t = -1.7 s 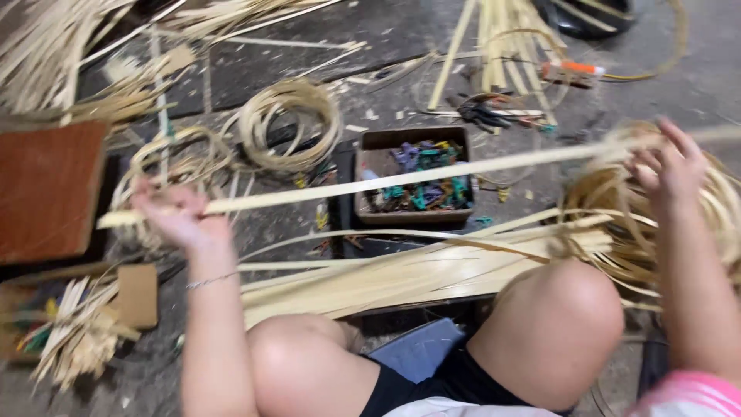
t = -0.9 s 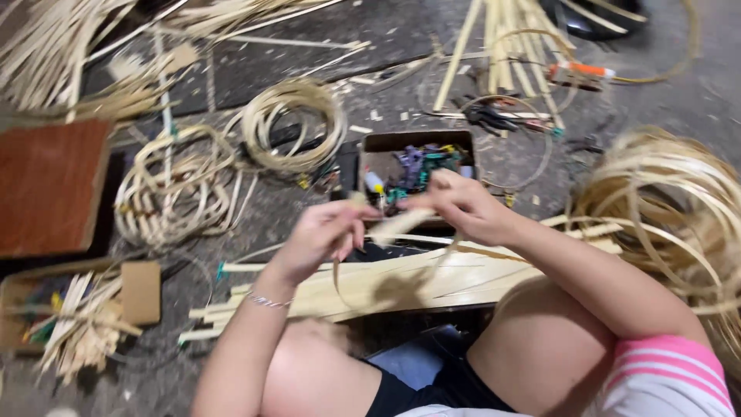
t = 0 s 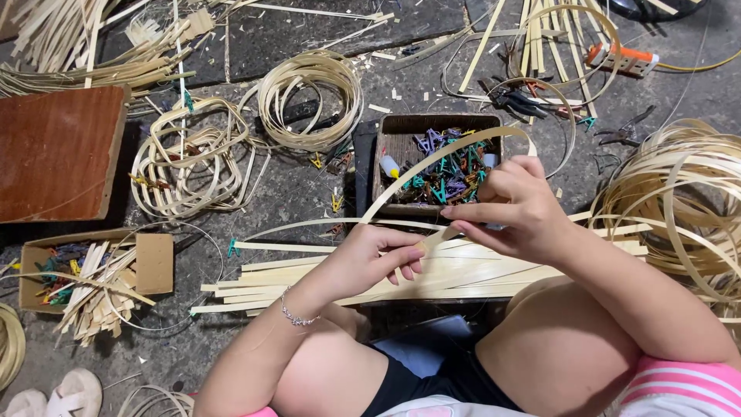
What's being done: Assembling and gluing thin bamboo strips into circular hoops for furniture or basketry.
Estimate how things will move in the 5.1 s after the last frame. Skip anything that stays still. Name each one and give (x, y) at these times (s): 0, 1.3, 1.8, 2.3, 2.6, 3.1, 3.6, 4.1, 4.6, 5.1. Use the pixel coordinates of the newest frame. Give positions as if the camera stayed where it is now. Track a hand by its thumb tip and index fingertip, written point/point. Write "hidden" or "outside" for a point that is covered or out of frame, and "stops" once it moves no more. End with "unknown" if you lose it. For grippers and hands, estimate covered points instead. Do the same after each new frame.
thin bamboo strip: (446, 151) (380, 112) (351, 119) (350, 122) (346, 122) (336, 114) (343, 117) (323, 113) (336, 107) (370, 109)
glue bottle with yellow nozzle: (389, 167) (389, 167) (389, 167) (389, 167) (389, 167) (389, 167) (389, 167) (389, 167) (402, 171) (438, 165)
teal plastic clip: hidden hidden hidden (424, 174) (395, 194) (390, 191) (390, 194) (376, 184) (381, 191) (401, 197)
left hand: (421, 253)/(425, 264) (372, 196)/(379, 190) (370, 193)/(366, 180) (368, 189)/(365, 174) (366, 190)/(362, 175) (366, 187)/(366, 173) (369, 183)/(369, 171) (361, 182)/(356, 164) (364, 185)/(359, 156) (384, 187)/(376, 148)
right hand: (459, 226)/(450, 215) (476, 197)/(485, 177) (477, 195)/(492, 179) (435, 184)/(426, 164) (408, 206)/(393, 189) (403, 203)/(392, 187) (401, 204)/(390, 185) (417, 158)/(412, 156) (416, 177)/(396, 168) (449, 187)/(453, 162)

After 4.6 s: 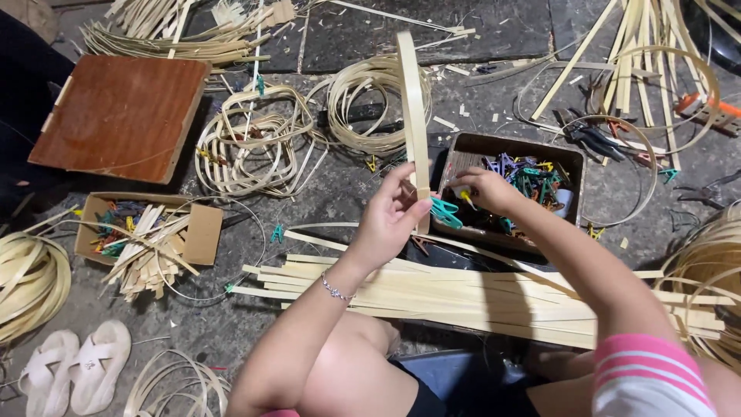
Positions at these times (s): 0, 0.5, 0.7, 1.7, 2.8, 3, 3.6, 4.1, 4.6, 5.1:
thin bamboo strip: (415, 122) (449, 128) (467, 145) (481, 168) (481, 168) (479, 168) (428, 135) (425, 142) (454, 108) (477, 114)
glue bottle with yellow nozzle: (463, 192) (542, 211) (632, 245) (695, 260) (727, 281) (733, 283) (573, 175) (471, 178) stops
teal plastic clip: (445, 212) (465, 221) (472, 236) (471, 252) (471, 252) (470, 252) (446, 228) (441, 229) (450, 225) (467, 233)
left hand: (429, 203)/(428, 173) (449, 208)/(446, 167) (459, 220)/(458, 180) (462, 237)/(466, 198) (464, 237)/(465, 199) (462, 236)/(464, 198) (437, 216)/(437, 179) (429, 213)/(424, 178) (436, 213)/(435, 182) (455, 219)/(456, 185)
right hand: (470, 197)/(451, 185) (519, 219)/(526, 194) (562, 228)/(563, 189) (544, 229)/(560, 216) (534, 243)/(553, 223) (536, 245)/(555, 226) (528, 182)/(526, 160) (458, 184)/(465, 169) (480, 208)/(492, 196) (511, 218)/(508, 189)

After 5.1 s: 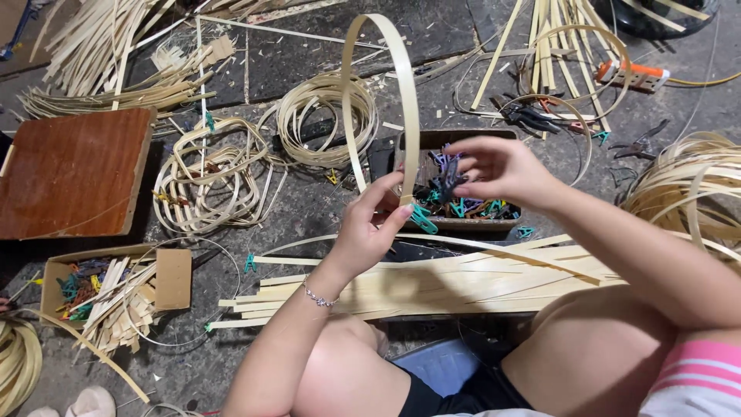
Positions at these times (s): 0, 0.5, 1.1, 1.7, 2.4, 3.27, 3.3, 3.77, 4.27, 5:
thin bamboo strip: (409, 107) (462, 106) (450, 106) (412, 113) (402, 165) outside outside outside hidden hidden
thin bamboo strip: hidden hidden hidden hidden hidden hidden hidden hidden (599, 191) (623, 167)
teal plastic clip: (421, 219) (446, 239) (454, 236) (424, 218) hidden hidden hidden hidden hidden hidden
grey-blue plastic clip: (449, 176) (458, 213) (455, 216) (407, 212) hidden hidden hidden hidden hidden hidden
left hand: (408, 208)/(403, 176) (433, 233)/(436, 201) (439, 238)/(443, 210) (408, 227)/(399, 216) (407, 230)/(413, 211) (385, 231)/(393, 210) (382, 231)/(390, 209) (384, 236)/(393, 214) (412, 254)/(416, 238) (423, 250)/(415, 224)
right hand: (462, 198)/(455, 172) (479, 220)/(475, 198) (468, 227)/(457, 189) (425, 238)/(421, 224) (550, 133)/(553, 117) (607, 182)/(603, 181) (602, 180)/(598, 180) (536, 253)/(528, 243) (621, 191)/(631, 186) outside

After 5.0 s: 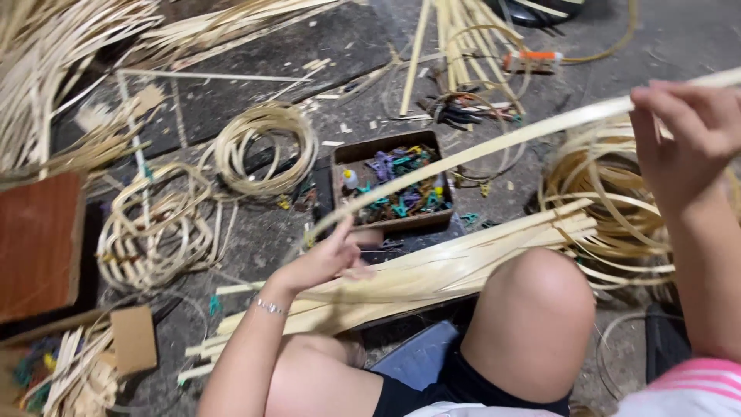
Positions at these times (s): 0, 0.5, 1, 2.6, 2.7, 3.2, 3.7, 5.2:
thin bamboo strip: (515, 137) (412, 245) (424, 263) (400, 246) (374, 192) (373, 212) (358, 141) (360, 163)
left hand: (365, 249)/(358, 226) (145, 212)/(149, 201) (245, 193)/(276, 210) (90, 262)/(73, 250) (60, 284)/(40, 272) (313, 213)/(323, 212) (368, 230)/(375, 213) (365, 228)/(365, 220)

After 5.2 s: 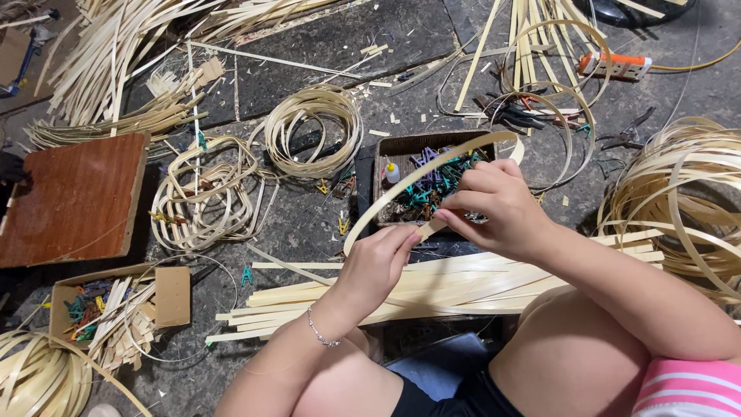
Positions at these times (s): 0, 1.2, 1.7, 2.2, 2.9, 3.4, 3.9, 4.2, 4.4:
thin bamboo strip: (423, 170) (359, 125) (343, 132) (343, 135) (354, 129) (326, 134) (338, 126) (367, 133) (370, 139)
glue bottle with yellow nozzle: (391, 173) (391, 173) (391, 173) (391, 173) (391, 173) (413, 164) (402, 138) (439, 173) (445, 171)
purple plastic clip: hidden hidden hidden (416, 181) (392, 206) (372, 203) (380, 205) (397, 218) (398, 224)
left hand: (418, 239)/(418, 230) (348, 192)/(352, 187) (352, 192)/(353, 188) (359, 188)/(359, 186) (379, 199)/(375, 188) (359, 193)/(348, 166) (366, 191)/(353, 160) (385, 203)/(375, 167) (386, 208)/(376, 171)
right hand: (440, 218)/(447, 212) (471, 194)/(450, 192) (465, 204)/(472, 191) (428, 199)/(421, 186) (401, 212)/(396, 198) (406, 184)/(416, 162) (413, 146)/(415, 139) (466, 169)/(455, 157) (472, 169)/(469, 159)

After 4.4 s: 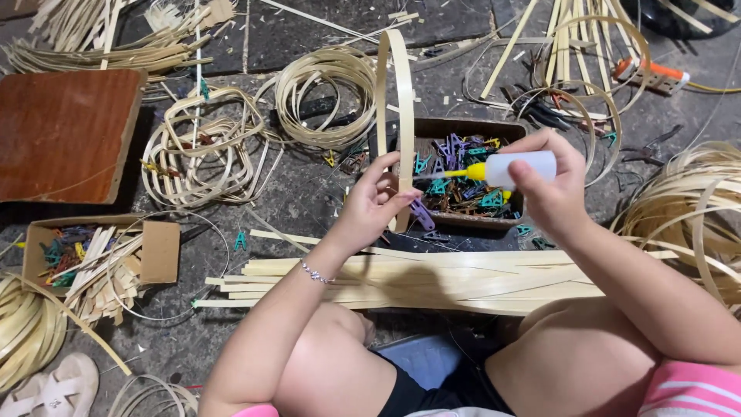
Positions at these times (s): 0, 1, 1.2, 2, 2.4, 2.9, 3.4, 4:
thin bamboo strip: (405, 119) (413, 127) (414, 126) (339, 104) (358, 105) (376, 67) (442, 68) (477, 64)
glue bottle with yellow nozzle: (515, 169) (505, 211) (505, 210) (428, 150) (409, 146) stops
purple plastic clip: (421, 214) (424, 221) (423, 221) (377, 186) (387, 195) (397, 195) (422, 210) hidden
teal plastic clip: hidden hidden hidden hidden hidden hidden (451, 168) (449, 200)
left hand: (412, 196)/(405, 155) (414, 202)/(411, 161) (414, 202)/(410, 160) (365, 172)/(351, 136) (378, 179)/(366, 147) (386, 182)/(380, 156) (415, 196)/(414, 166) (422, 217)/(438, 190)
right hand: (519, 168)/(512, 156) (474, 218)/(495, 190) (475, 219)/(495, 191) (421, 169)/(427, 149) (411, 165)/(420, 145) (435, 155)/(450, 145) (470, 175)/(471, 152) (463, 215)/(464, 185)

